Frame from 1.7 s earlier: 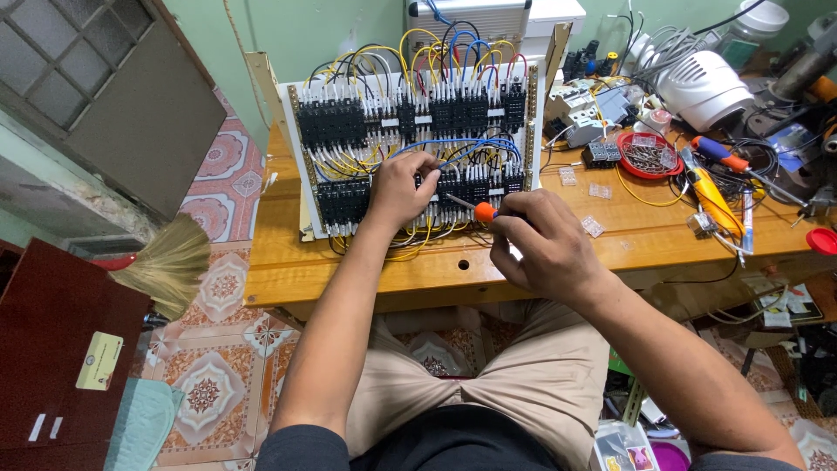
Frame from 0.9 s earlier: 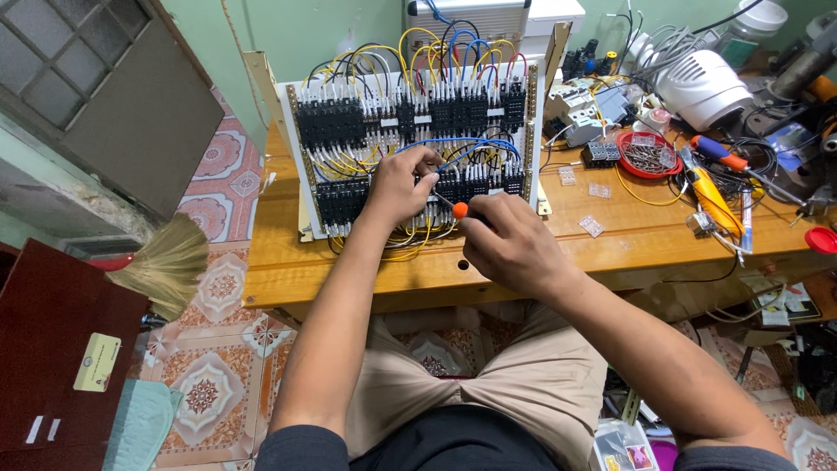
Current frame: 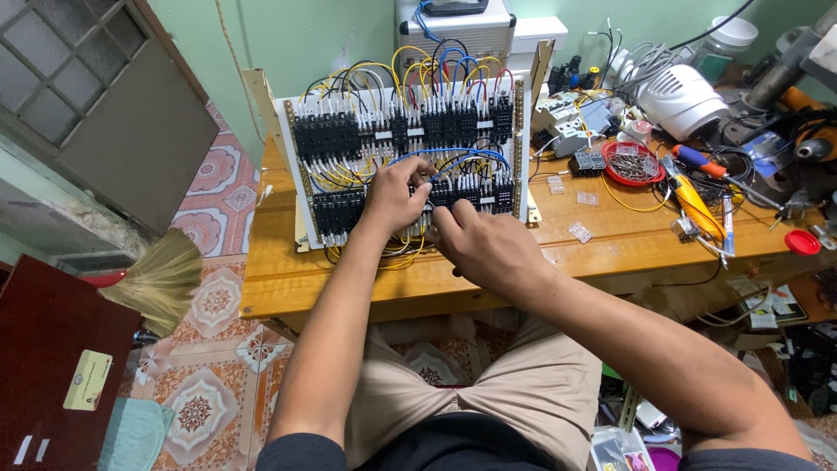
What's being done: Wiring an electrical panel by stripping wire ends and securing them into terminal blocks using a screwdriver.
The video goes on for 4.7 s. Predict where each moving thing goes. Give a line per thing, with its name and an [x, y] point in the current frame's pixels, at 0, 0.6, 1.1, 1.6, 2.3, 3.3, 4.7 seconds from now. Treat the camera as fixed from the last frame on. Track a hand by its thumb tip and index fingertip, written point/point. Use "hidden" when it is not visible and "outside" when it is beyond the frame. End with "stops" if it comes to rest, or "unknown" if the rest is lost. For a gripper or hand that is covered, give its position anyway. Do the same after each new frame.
orange and blue screwdriver: [441, 220] [439, 218] [437, 217] [439, 217] [449, 239] [520, 168] [661, 186]
left hand: [427, 188]/[435, 174] [427, 186]/[434, 174] [427, 187]/[434, 174] [427, 188]/[434, 175] [428, 187]/[433, 176] [436, 174]/[442, 161] [440, 175]/[438, 170]
right hand: [461, 266]/[450, 227] [442, 236]/[438, 217] [440, 237]/[450, 228] [446, 259]/[454, 238] [435, 244]/[437, 224] [507, 170]/[504, 158] [626, 181]/[631, 168]

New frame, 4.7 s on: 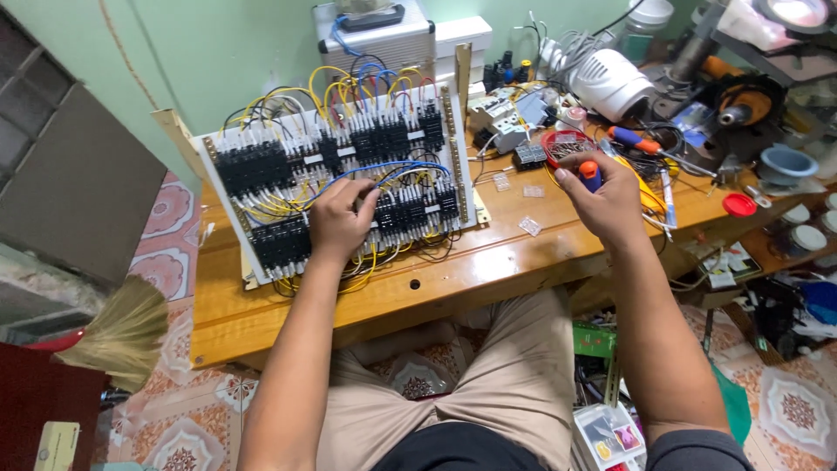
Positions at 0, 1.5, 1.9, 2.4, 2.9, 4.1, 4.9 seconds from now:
orange and blue screwdriver: [590, 174] [598, 218] [524, 350] [503, 328] [495, 314] [481, 339] [493, 347]
short black wire with white ends: hidden hidden [474, 336] [430, 315] [417, 298] [393, 319] [398, 333]
left hand: [377, 191]/[375, 187] [374, 192]/[366, 193] [463, 341]/[465, 319] [405, 318]/[408, 316] [413, 316]/[410, 307] [430, 313]/[433, 318] [440, 332]/[438, 335]
right hand: [558, 174]/[560, 161] [558, 195]/[566, 193] [493, 346]/[493, 342] [474, 325]/[471, 318] [458, 309]/[462, 298] [442, 329]/[445, 326] [453, 339]/[456, 335]

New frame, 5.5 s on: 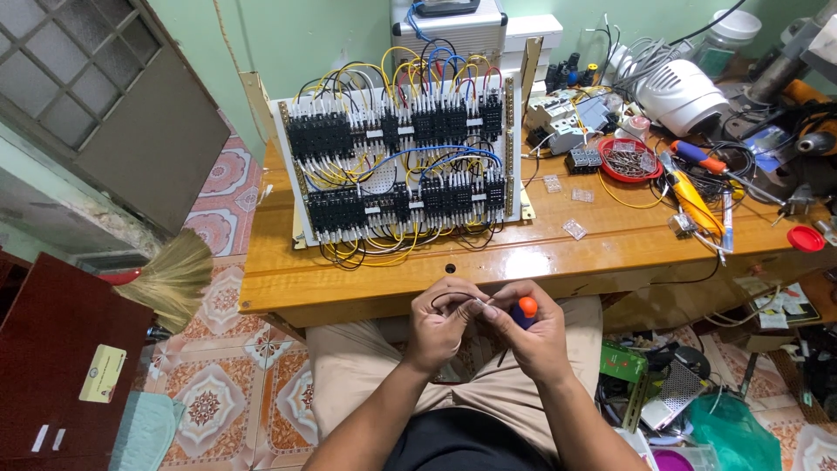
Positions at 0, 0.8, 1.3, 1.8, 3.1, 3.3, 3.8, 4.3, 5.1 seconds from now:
orange and blue screwdriver: [524, 311] [515, 303] [509, 306] [524, 300] [464, 215] [455, 206] [445, 200] stops
short black wire with white ends: [442, 294] [432, 274] [440, 271] [431, 221] [432, 166] stops
left hand: [486, 300]/[486, 298] [465, 286]/[469, 293] [465, 279]/[460, 276] [446, 212]/[448, 212] [433, 166]/[433, 166] stops
right hand: [487, 307]/[496, 297] [474, 303]/[486, 298] [476, 295]/[482, 293] [493, 283]/[492, 272] [460, 242]/[469, 221] [451, 229]/[457, 211] [438, 216]/[436, 210] [432, 220]/[432, 214] [442, 219]/[426, 206]

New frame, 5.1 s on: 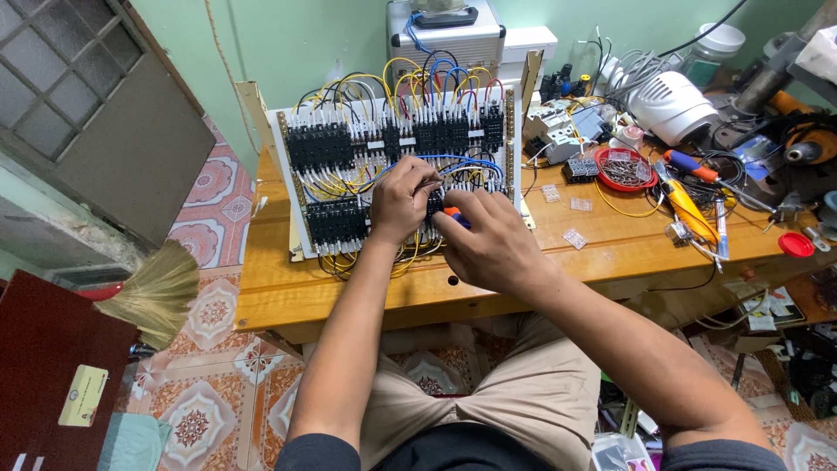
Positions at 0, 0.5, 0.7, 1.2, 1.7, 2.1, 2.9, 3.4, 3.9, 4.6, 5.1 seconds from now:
orange and blue screwdriver: [452, 213] [457, 216] [454, 215] [489, 211] [491, 217] [488, 219] [487, 223] [467, 214] [461, 211] [454, 209] [452, 207]
right hand: [448, 233]/[433, 219] [452, 232]/[436, 217] [455, 231]/[434, 220] [503, 229]/[486, 221] [505, 232]/[491, 224] [502, 234]/[490, 227] [499, 240]/[487, 231] [478, 228]/[466, 221] [466, 226]/[458, 218] [455, 232]/[447, 213] [450, 225]/[450, 211]

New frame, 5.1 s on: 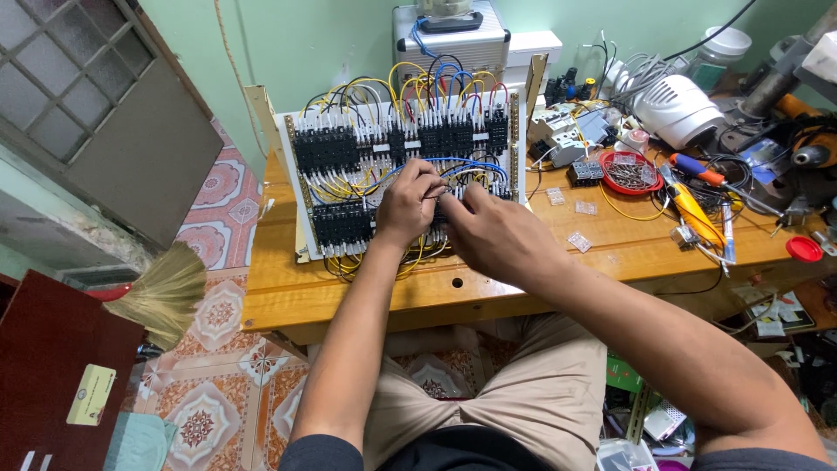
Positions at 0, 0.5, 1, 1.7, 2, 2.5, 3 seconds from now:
orange and blue screwdriver: [455, 209] [453, 208] [451, 206] [451, 207] [451, 208] [451, 209] [427, 233]
short black wire with white ends: [439, 184] [439, 185] [439, 185] [408, 179] [409, 177] [404, 180] [402, 184]
left hand: [445, 183]/[441, 187] [445, 182]/[442, 186] [445, 183]/[441, 185] [388, 186]/[392, 183] [386, 187]/[388, 181] stops
right hand: [453, 228]/[454, 213] [453, 226]/[456, 216] [447, 232]/[456, 223] [453, 217]/[464, 223] [451, 222]/[463, 223] [454, 216]/[457, 213] [434, 242]/[435, 238]

